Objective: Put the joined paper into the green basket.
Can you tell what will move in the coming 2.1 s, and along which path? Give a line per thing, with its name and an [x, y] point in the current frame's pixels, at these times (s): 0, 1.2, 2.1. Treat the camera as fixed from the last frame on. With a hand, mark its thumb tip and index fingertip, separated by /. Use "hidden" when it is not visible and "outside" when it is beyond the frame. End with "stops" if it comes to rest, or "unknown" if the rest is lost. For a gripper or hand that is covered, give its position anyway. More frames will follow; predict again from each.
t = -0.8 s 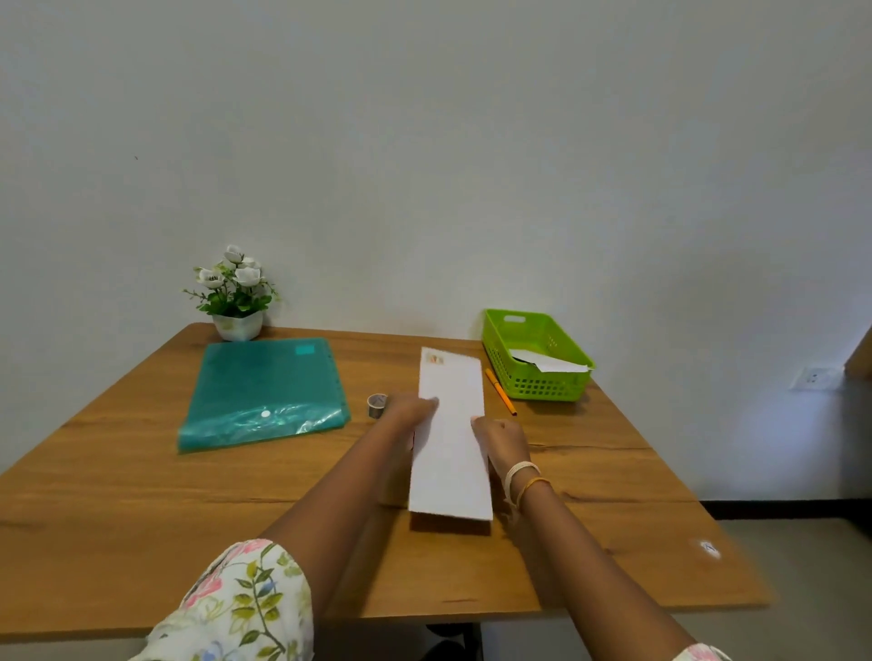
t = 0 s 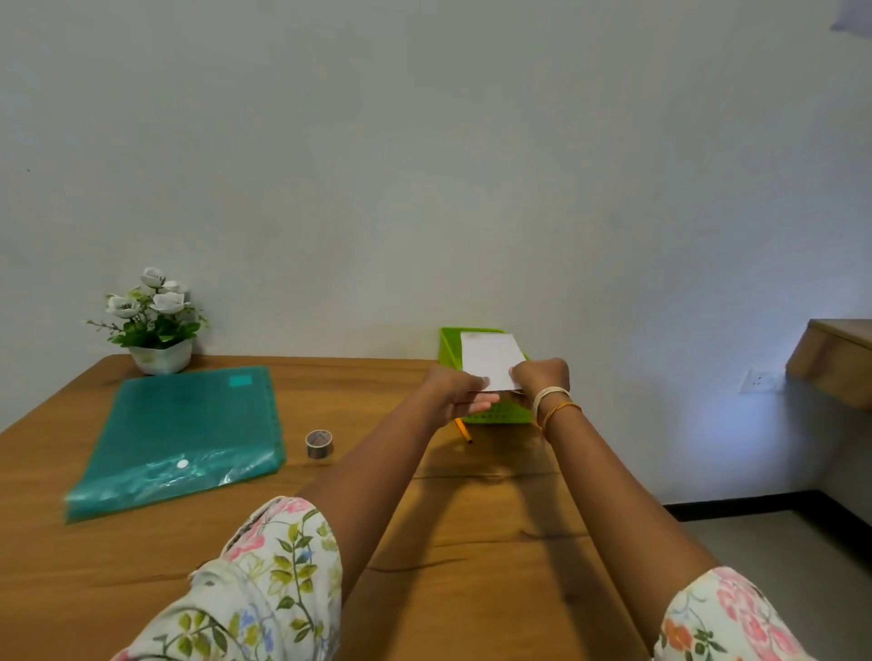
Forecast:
joined white paper: [492, 360] [497, 380] [497, 380]
small tape roll: [319, 443] [331, 429] [396, 408]
orange pen: [462, 428] [444, 407] [443, 406]
left hand: [487, 388]/[482, 386] [346, 450]/[343, 430] [393, 441]/[378, 412]
right hand: [510, 373]/[517, 374] [435, 438]/[445, 433] [429, 439]/[437, 434]

